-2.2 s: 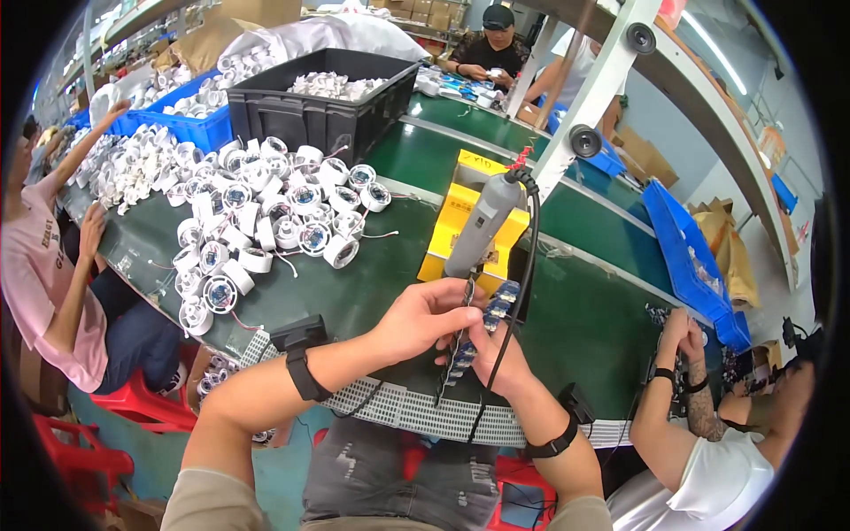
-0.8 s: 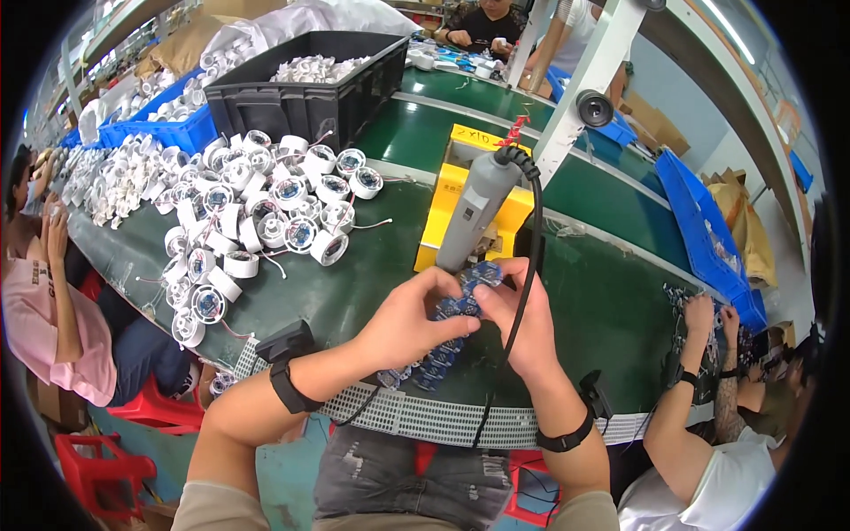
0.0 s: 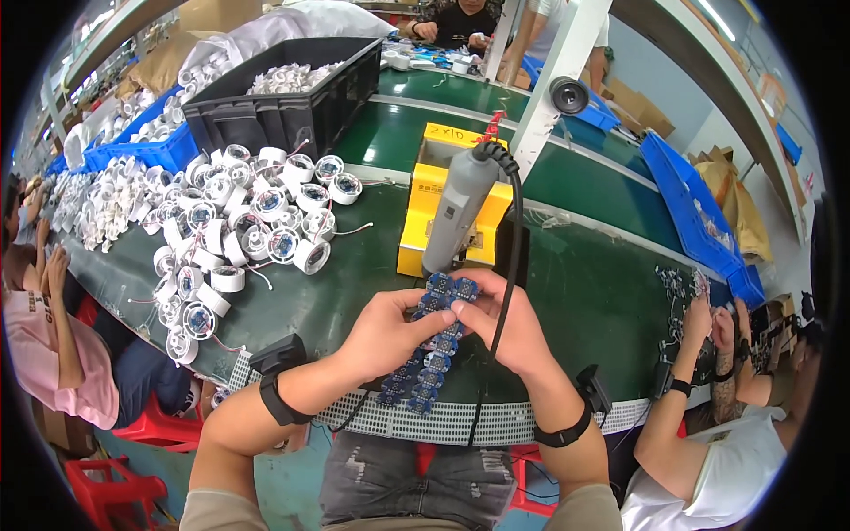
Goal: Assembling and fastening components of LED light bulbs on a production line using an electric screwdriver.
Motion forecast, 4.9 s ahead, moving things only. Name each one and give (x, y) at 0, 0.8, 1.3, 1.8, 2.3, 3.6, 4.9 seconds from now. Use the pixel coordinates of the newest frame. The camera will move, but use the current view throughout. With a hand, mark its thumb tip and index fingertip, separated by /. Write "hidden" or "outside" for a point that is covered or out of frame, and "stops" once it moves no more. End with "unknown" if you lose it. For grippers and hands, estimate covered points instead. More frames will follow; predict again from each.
blue circuit board strips: (432, 342) (406, 368) (409, 364) (403, 353) (422, 358) (422, 349) (414, 329)
left hand: (451, 320)/(451, 318) (448, 339)/(447, 345) (451, 334)/(447, 345) (450, 331)/(445, 293) (448, 335)/(436, 351) (448, 334)/(448, 341) (447, 345)/(429, 323)
right hand: (455, 301)/(451, 281) (438, 298)/(462, 304) (452, 276)/(473, 295) (446, 288)/(444, 302) (443, 295)/(463, 301) (443, 301)/(455, 300) (460, 277)/(451, 282)

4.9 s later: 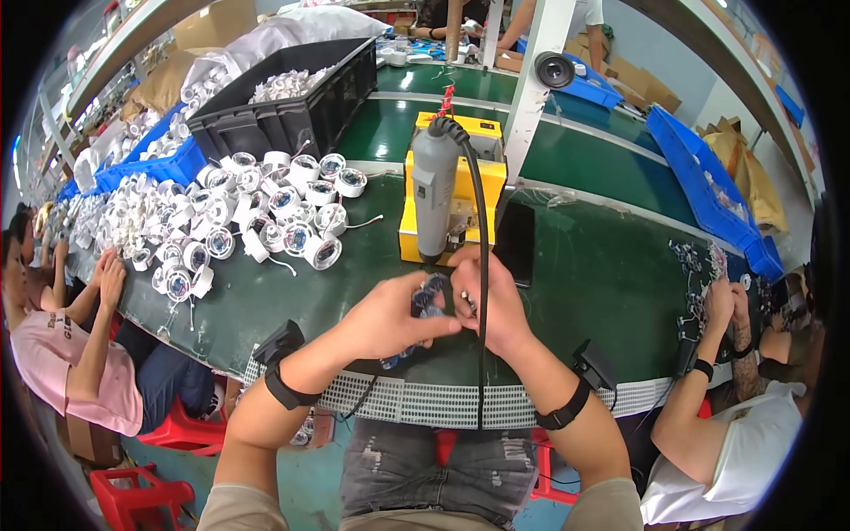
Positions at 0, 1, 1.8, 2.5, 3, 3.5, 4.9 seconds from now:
blue circuit board strips: (422, 313) (453, 297) (429, 313) (435, 305) (442, 286) (457, 285) (437, 289)
left hand: (456, 328)/(439, 307) (454, 327)/(446, 257) (444, 315)/(446, 321) (442, 326)/(449, 290) (449, 301)/(450, 310) (441, 312)/(450, 304) (437, 304)/(443, 307)
right hand: (465, 259)/(458, 264) (424, 305)/(433, 284) (436, 295)/(449, 287) (427, 306)/(426, 295) (452, 276)/(458, 266) (478, 253)/(472, 252) (428, 291)/(438, 282)

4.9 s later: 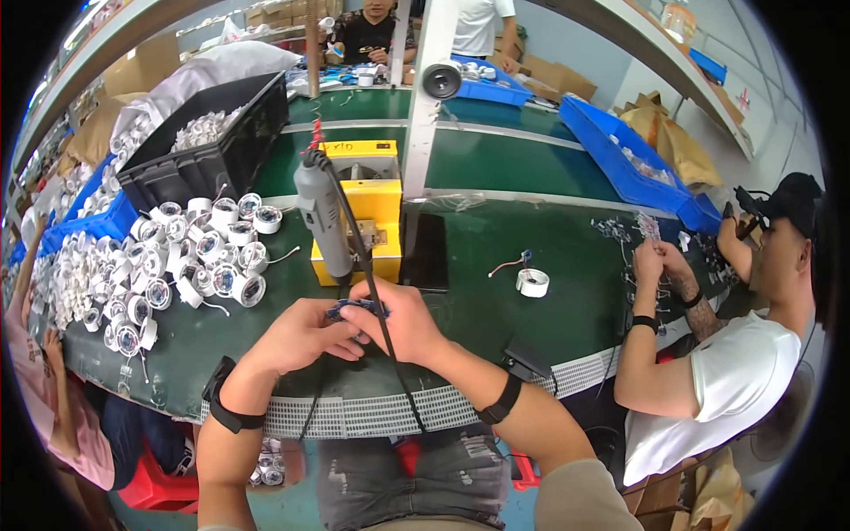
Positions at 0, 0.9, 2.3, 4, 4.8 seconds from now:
blue circuit board strips: (356, 309) (422, 309) hidden hidden hidden
white wired bulb housing: (533, 281) (533, 281) (524, 240) (428, 335) (367, 305)
left hand: (358, 323)/(366, 325) (432, 301)/(438, 277) (445, 330)/(441, 296) (436, 332)/(425, 316) (350, 275)/(381, 278)
right hand: (347, 312)/(355, 302) (431, 264)/(420, 273) (510, 250)/(526, 228) (585, 198)/(586, 190) (410, 293)/(406, 301)

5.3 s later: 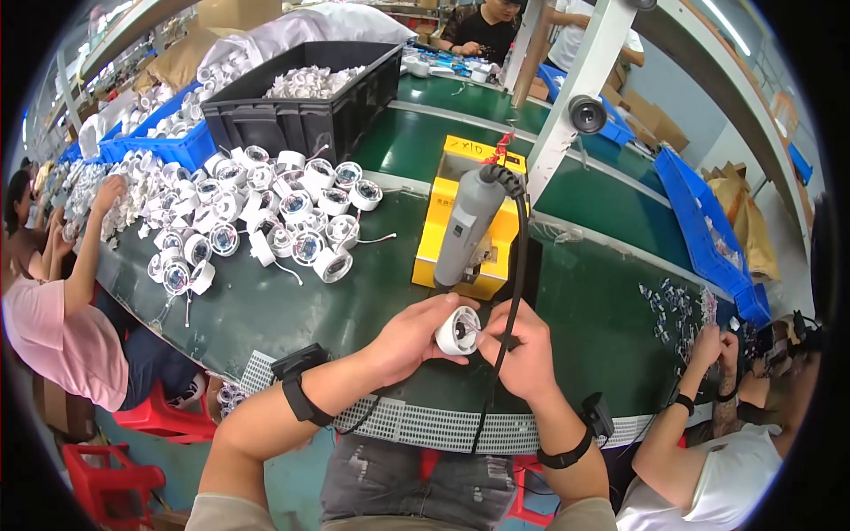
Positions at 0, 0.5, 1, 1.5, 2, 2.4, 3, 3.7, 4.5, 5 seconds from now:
grey electric screwdriver: (467, 227) (467, 227) (467, 227) (467, 227) (466, 225) (541, 197) (532, 189) (531, 290) stops
left hand: (452, 296)/(477, 308) (453, 300)/(475, 296) (462, 318)/(486, 300) (476, 329)/(487, 293) (462, 330)/(465, 321) (464, 332)/(470, 330) (460, 339)/(476, 328) (457, 333)/(473, 323) stops
right hand: (477, 343)/(485, 339) (500, 334)/(497, 323) (478, 335)/(483, 322) (479, 329)/(490, 306) (446, 256)/(481, 211) (535, 192)/(542, 170) (522, 191)/(529, 176) (527, 281)/(525, 253) (550, 275)/(531, 253) (550, 277)/(532, 253)

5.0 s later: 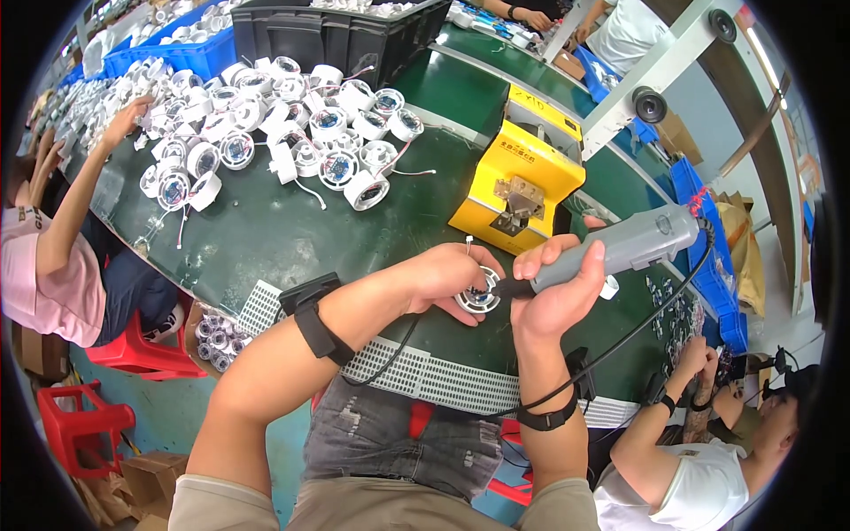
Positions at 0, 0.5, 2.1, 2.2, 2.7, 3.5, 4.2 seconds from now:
grey electric screwdriver: (611, 248) (610, 262) (557, 185) stops
white wired bulb housing: (478, 289) (479, 289) (359, 200) stops
white wired bulb housing: (608, 285) (608, 285) (582, 289) (551, 307) (499, 309) (480, 274) (483, 281)
left hand: (486, 284)/(499, 282) (486, 285)/(499, 282) (488, 288)/(493, 271) (515, 301)/(530, 267) (481, 329)/(529, 237) (471, 246)/(496, 259) (474, 255)/(495, 257)
right hand: (603, 244)/(584, 217) (592, 254)/(581, 223) (561, 291)/(582, 286) (527, 308)/(559, 301) (514, 288)/(509, 273) (496, 307)/(502, 310) (508, 295)/(512, 306)

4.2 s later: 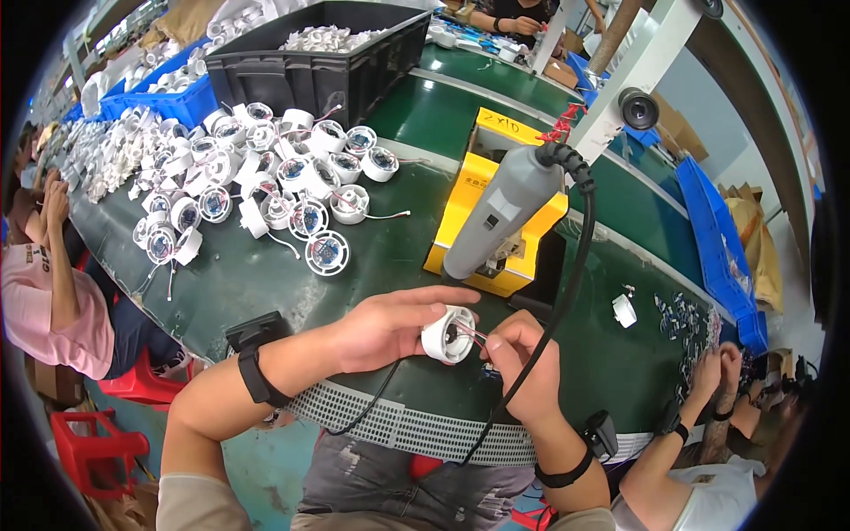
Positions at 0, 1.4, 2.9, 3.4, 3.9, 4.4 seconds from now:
grey electric screwdriver: (502, 211) (502, 211) (608, 195) (607, 220) (581, 286) (578, 294)
white wired bulb housing: (449, 335) (467, 341) (452, 334) stops
left hand: (444, 304)/(475, 300) (455, 345)/(494, 301) (455, 332)/(464, 316) stops
right hand: (487, 342)/(492, 352) (471, 346)/(493, 320) (570, 178)/(580, 159) (567, 204)/(575, 181) (540, 280)/(544, 240) (520, 299)/(527, 256)

